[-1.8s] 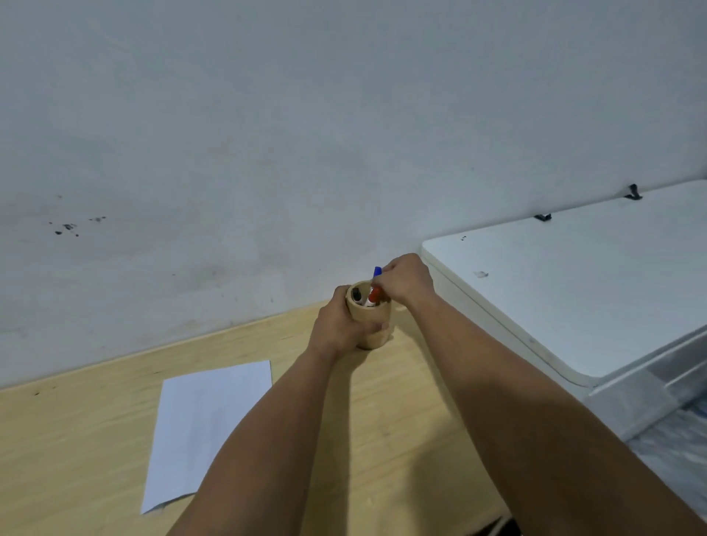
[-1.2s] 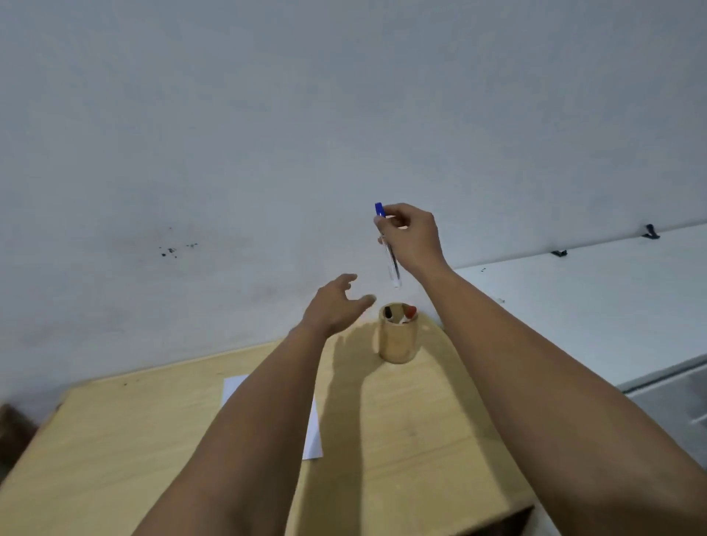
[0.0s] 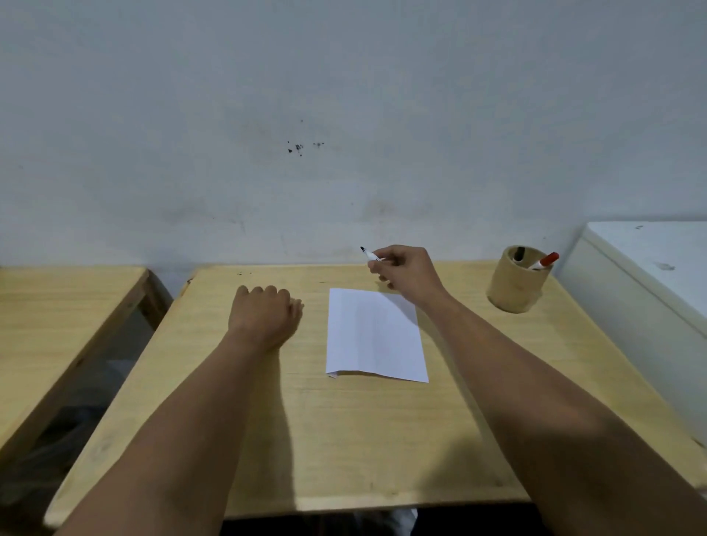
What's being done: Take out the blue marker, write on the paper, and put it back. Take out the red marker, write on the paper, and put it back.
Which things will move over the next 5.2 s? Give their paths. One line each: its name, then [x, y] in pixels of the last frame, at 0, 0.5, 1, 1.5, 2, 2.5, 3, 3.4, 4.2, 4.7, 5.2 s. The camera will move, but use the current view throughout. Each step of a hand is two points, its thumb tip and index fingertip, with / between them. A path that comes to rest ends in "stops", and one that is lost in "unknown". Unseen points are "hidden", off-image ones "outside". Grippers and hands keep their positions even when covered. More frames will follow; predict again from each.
blue marker: [378, 259] [417, 254] [377, 268] [360, 285] [353, 286] [363, 275] [380, 260] [373, 263] [419, 252] [546, 219] [539, 249]
blue marker cap: hidden [262, 310] [262, 310] [262, 310] [262, 310] [262, 310] [275, 298] [286, 288] [398, 245] [560, 189] [549, 233]
red marker cap: [549, 259] [549, 259] [549, 259] [549, 259] [549, 259] [549, 259] [549, 259] [549, 259] [549, 259] [549, 259] [558, 243]
left hand: [295, 306]/[277, 311] [341, 336]/[341, 304] [355, 346]/[342, 314] [346, 346]/[326, 304] [348, 347]/[323, 304] [349, 347]/[323, 307] [313, 310]/[297, 294] [283, 290]/[289, 288] [391, 239]/[397, 240] [518, 278]/[486, 227] [531, 289]/[516, 254]
right hand: [371, 266]/[373, 260] [411, 236]/[403, 233] [354, 259]/[352, 272] [340, 280]/[341, 294] [334, 287]/[335, 299] [341, 271]/[345, 286] [359, 239]/[357, 257] [385, 271]/[383, 264] [428, 262]/[432, 258] [542, 219]/[549, 217] [532, 250]/[538, 253]

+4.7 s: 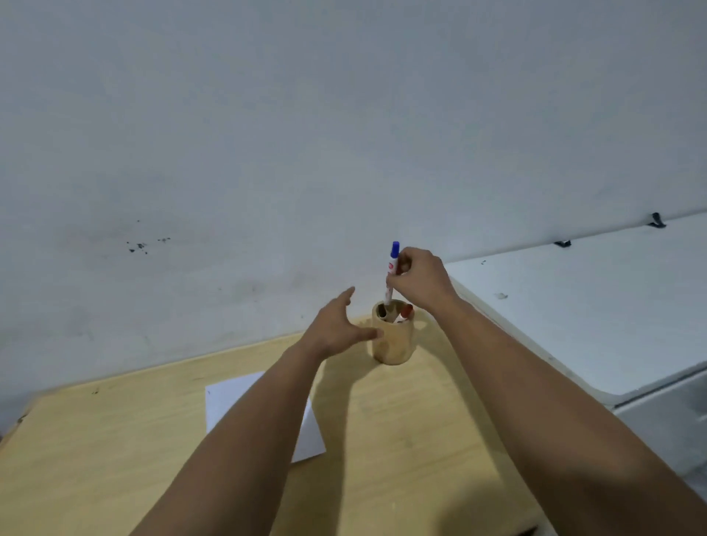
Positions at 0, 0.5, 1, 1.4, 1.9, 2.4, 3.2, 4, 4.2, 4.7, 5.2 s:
blue marker: [391, 276] [396, 303] [391, 314] stops
blue marker cap: [394, 250] [400, 287] [390, 311] stops
red marker: [403, 315] [404, 305] [405, 294] [370, 276] [188, 352] [255, 328] [238, 372] [241, 373] [238, 374] [244, 343] [252, 354]
red marker cap: [407, 311] [408, 296] [410, 281] [347, 241] [157, 352] [149, 382] [140, 420] [140, 420] [140, 420] [162, 393] [185, 365]
left hand: [382, 334]/[352, 288] [400, 340]/[384, 308] [398, 339]/[374, 297] [316, 282]/[314, 284] [150, 332]/[160, 360] [155, 412]/[137, 418] [224, 452]/[215, 408] [220, 453]/[202, 413] [220, 453]/[201, 412] [218, 437]/[197, 415] [159, 391]/[163, 384]
right hand: [391, 276]/[394, 274] [393, 304]/[397, 305] [400, 295]/[409, 302] [349, 249]/[342, 249] [186, 361]/[179, 360] [257, 343]/[248, 327] [209, 362]/[212, 385] [210, 381]/[216, 395] [209, 386]/[215, 399] [213, 328]/[212, 344] [249, 365]/[257, 352]

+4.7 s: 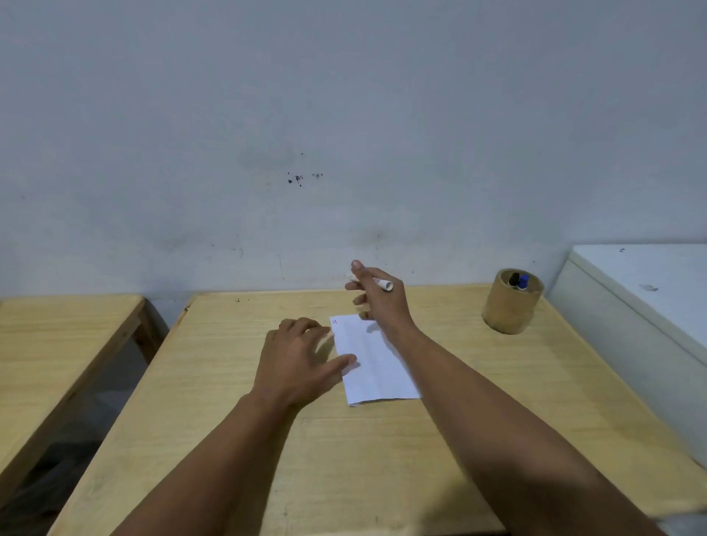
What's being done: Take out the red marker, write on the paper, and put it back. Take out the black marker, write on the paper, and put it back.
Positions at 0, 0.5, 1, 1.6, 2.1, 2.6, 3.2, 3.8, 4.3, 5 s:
red marker: [376, 282] [386, 293] [395, 279] [412, 271] [518, 215] [525, 264] [509, 277] stops
red marker cap: [306, 310] [331, 289] [358, 266] [388, 261] [512, 185] [527, 249] [509, 273] stops
black marker: [514, 281] [514, 281] [514, 281] [514, 281] [514, 281] [514, 281] [532, 249] [555, 209] [391, 298] [395, 292]
black marker cap: [515, 279] [515, 279] [515, 279] [515, 279] [515, 279] [515, 279] [537, 229] [567, 163] [366, 277] hidden
left hand: [351, 357]/[328, 336] [303, 307]/[303, 303] [353, 263]/[356, 263] [386, 256]/[390, 259] [481, 225]/[472, 204] [515, 314]/[494, 276] [522, 314]/[508, 284] [498, 285]/[481, 253] [368, 248]/[360, 293] [291, 311]/[278, 313]
right hand: [357, 261]/[350, 277] [387, 301]/[394, 291] [407, 284]/[409, 281] [422, 273]/[424, 270] [513, 223]/[512, 221] [525, 271]/[528, 271] [514, 280]/[511, 280] [557, 170]/[550, 176] [376, 285]/[374, 290] [388, 276]/[382, 267]

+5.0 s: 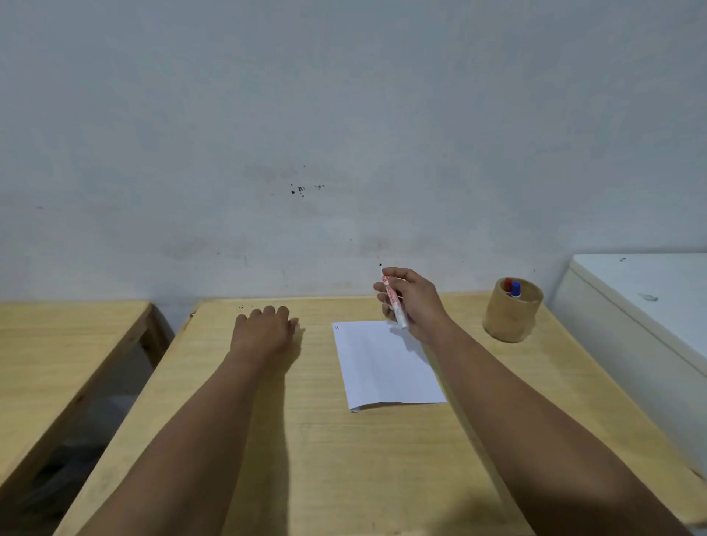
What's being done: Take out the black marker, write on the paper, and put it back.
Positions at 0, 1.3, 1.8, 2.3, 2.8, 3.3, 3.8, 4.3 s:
black marker: [394, 301] [368, 317] [367, 315] [400, 286] [402, 300] [412, 297] [465, 288] [537, 260]
black marker cap: hidden [292, 333] [292, 333] [317, 314] [344, 292] [384, 287] [448, 256] [541, 228]
left hand: [293, 319]/[280, 320] [354, 372]/[331, 351] [355, 373]/[331, 348] [311, 326]/[304, 315] [342, 287]/[347, 288] [381, 282]/[385, 283] [448, 246]/[447, 246] [515, 323]/[485, 274]
right hand: [388, 284]/[382, 276] [346, 318]/[352, 332] [344, 318]/[350, 330] [413, 261]/[383, 279] [412, 308]/[415, 301] [424, 307]/[428, 301] [461, 287]/[452, 276] [537, 259]/[535, 244]

